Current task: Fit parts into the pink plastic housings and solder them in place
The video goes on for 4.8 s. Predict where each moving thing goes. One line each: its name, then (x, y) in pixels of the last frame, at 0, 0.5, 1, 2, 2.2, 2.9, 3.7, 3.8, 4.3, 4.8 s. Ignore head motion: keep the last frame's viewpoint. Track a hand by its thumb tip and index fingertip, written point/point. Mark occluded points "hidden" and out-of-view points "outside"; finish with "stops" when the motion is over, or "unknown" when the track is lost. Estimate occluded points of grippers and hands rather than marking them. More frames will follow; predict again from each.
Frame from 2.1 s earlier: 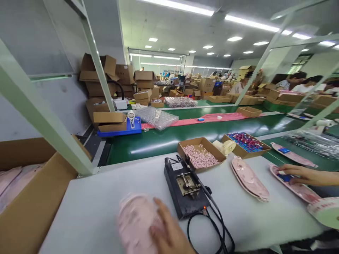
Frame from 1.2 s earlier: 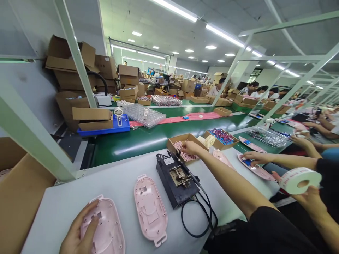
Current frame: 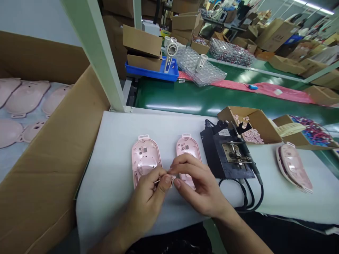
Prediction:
pink plastic housing: (146, 162) (146, 162) (146, 162) (147, 173) (147, 173) (149, 171) (151, 173) (154, 167) stops
small pink plastic part: (172, 179) (140, 171) (137, 154) (141, 155) (142, 155) (144, 153) (144, 152) (140, 154) stops
left hand: (170, 174)/(168, 188) (136, 164)/(137, 175) (127, 159)/(135, 155) (133, 166)/(143, 157) (132, 165)/(140, 158) (134, 165)/(143, 155) (131, 161)/(140, 152) (130, 161)/(136, 150) (174, 187)/(181, 176) (189, 194)/(190, 188)
right hand: (174, 181)/(168, 176) (144, 176)/(138, 172) (140, 151)/(140, 154) (144, 148)/(138, 141) (147, 148)/(136, 142) (146, 148)/(136, 141) (152, 148)/(144, 137) (159, 158)/(151, 151) (184, 201)/(176, 198) (211, 186)/(213, 180)

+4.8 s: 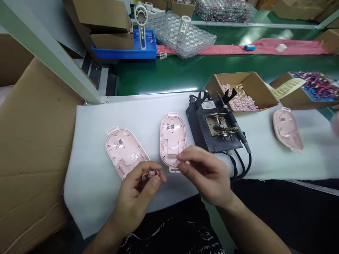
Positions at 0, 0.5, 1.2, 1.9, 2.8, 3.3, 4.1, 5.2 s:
pink plastic housing: (174, 142) (174, 146) (174, 145) (173, 144) (172, 145) (170, 146) (167, 144) (167, 144)
soldering iron: (238, 131) (238, 131) (238, 131) (238, 131) (238, 131) (238, 131) (238, 131) (223, 143)
small pink plastic part: (177, 162) (168, 128) hidden hidden hidden hidden (160, 130) (160, 130)
left hand: (157, 176)/(162, 169) (164, 145)/(161, 151) (164, 135)/(166, 134) (163, 134)/(169, 131) (163, 134)/(171, 130) (136, 151)/(129, 138) (183, 145)/(203, 144) (160, 125)/(161, 125)
right hand: (178, 164)/(176, 158) (173, 125)/(170, 126) (174, 120)/(164, 117) (173, 121)/(167, 119) (174, 121)/(167, 119) (171, 126)/(157, 118) (219, 184)/(204, 179) unknown

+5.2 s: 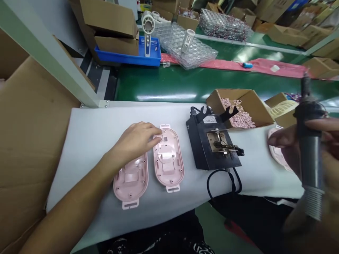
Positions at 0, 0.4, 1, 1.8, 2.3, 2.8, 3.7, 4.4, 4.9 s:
soldering iron: (225, 160) (219, 170) (211, 165) (209, 167) (208, 166) (209, 166) (185, 165) (171, 167) (171, 166)
left hand: (160, 137)/(161, 135) (160, 141)/(160, 141) (159, 145)/(159, 143) (159, 145)/(159, 144) (160, 144)/(159, 143) (160, 144)/(159, 144) (124, 145)/(123, 129) (126, 150)/(130, 147) (126, 150)/(130, 148)

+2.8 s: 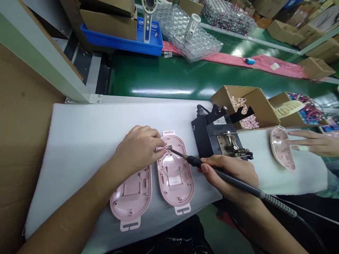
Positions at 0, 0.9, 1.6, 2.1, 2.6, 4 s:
soldering iron: (225, 175) (198, 178) (177, 181) (177, 179) (178, 179) hidden
left hand: (166, 149)/(164, 148) (126, 152)/(123, 131) (127, 156)/(132, 153) stops
right hand: (203, 164)/(201, 163) (179, 170)/(180, 168) (165, 165)/(165, 178) stops

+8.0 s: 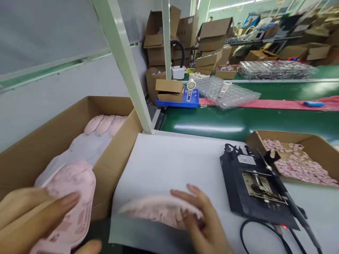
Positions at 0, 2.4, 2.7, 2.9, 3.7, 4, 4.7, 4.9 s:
pink plastic housing: (162, 210) (196, 179) stops
small pink plastic part: hidden hidden hidden hidden (180, 164) (189, 159) stops
right hand: (183, 211)/(185, 186) (285, 138)/(293, 139) (281, 139)/(288, 138) (271, 139)/(277, 137) (182, 170)/(177, 166) (194, 162)/(190, 160) stops

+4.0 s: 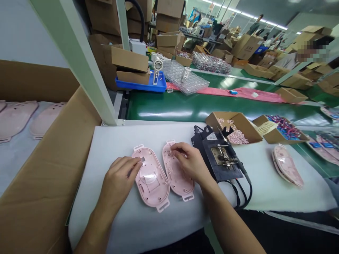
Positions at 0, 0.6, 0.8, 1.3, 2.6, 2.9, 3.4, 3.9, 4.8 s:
pink plastic housing: (151, 178) (151, 178) (151, 179) (153, 176) (152, 182) (152, 182) (149, 177) (151, 174) (197, 143)
soldering iron: (237, 159) (237, 159) (237, 159) (237, 159) (237, 159) (237, 159) (237, 159) (237, 159) (277, 151)
small pink plastic part: (171, 150) (172, 151) (172, 151) (184, 148) (175, 154) (174, 153) (173, 154) (173, 154) hidden
left hand: (140, 163)/(141, 160) (140, 162)/(141, 160) (141, 161)/(141, 160) (144, 159)/(139, 145) (173, 155)/(170, 141) (172, 153)/(168, 152) (144, 149)/(142, 140) (150, 153)/(150, 140) unknown
right hand: (175, 152)/(171, 151) (176, 150)/(174, 151) (175, 152)/(174, 152) (185, 149)/(183, 149) (177, 153)/(174, 140) (177, 152)/(173, 140) (176, 149)/(176, 139) (239, 142)/(247, 131) (286, 142)/(264, 137)

